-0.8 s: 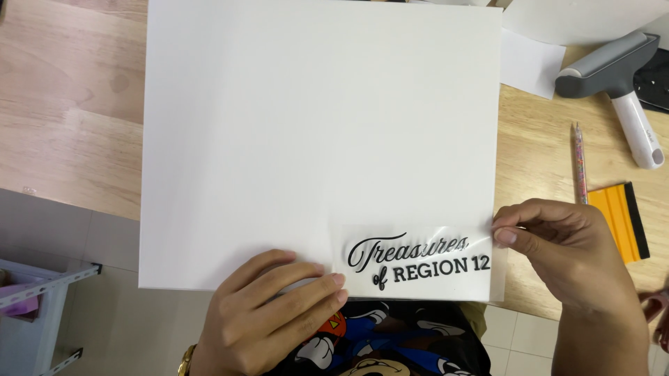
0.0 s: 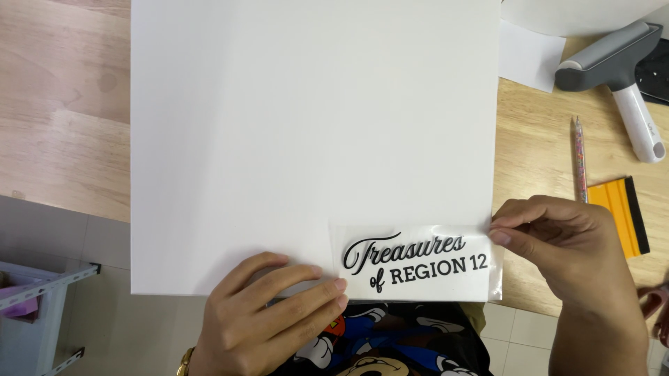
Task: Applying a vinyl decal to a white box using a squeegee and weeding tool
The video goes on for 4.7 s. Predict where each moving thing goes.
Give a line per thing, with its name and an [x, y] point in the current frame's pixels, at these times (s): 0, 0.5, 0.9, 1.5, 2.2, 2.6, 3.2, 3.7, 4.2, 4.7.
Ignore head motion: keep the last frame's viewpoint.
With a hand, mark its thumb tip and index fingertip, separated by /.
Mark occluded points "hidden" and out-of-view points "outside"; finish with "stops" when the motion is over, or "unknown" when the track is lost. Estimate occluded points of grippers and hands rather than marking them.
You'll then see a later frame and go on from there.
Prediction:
black lettered vinyl decal on clear transfer tape: [414, 261] [414, 265] [417, 267] [419, 269] [418, 275] [449, 308] [415, 259] stops
right hand: [495, 240]/[500, 224] [489, 240]/[496, 228] [501, 249]/[506, 244] [518, 268]/[519, 258] [534, 304]/[536, 290] [560, 334]/[569, 315] [499, 242]/[506, 230] stops

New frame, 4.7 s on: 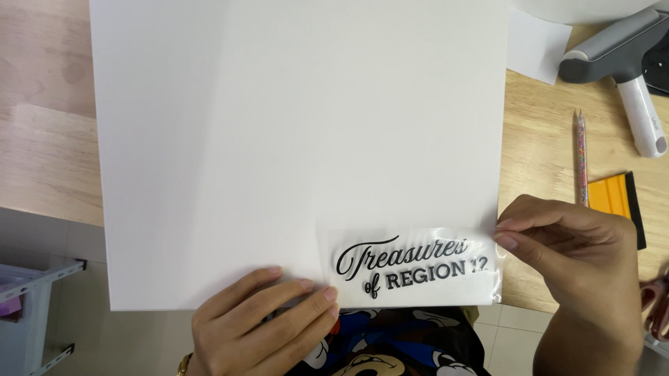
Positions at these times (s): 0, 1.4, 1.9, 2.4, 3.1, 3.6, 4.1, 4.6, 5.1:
orange squeegee with black felt edge: [616, 206] [624, 220] [432, 289] [417, 242] [372, 269] [433, 232] [514, 214] [559, 262] [570, 220]
left hand: [330, 302]/[335, 311] [338, 307]/[346, 314] [331, 311]/[327, 317] [310, 304]/[308, 316] [302, 324]/[307, 331] [312, 318]/[309, 335] [323, 326]/[314, 339] [323, 321]/[317, 336] [330, 315]/[323, 333]
right hand: [499, 242]/[504, 229] [624, 213]/[655, 206] [405, 303]/[410, 245] [391, 253]/[400, 196] [360, 276]/[342, 228] [429, 228]/[415, 199] [497, 226]/[513, 169] [524, 277]/[565, 223] [571, 208]/[605, 182]

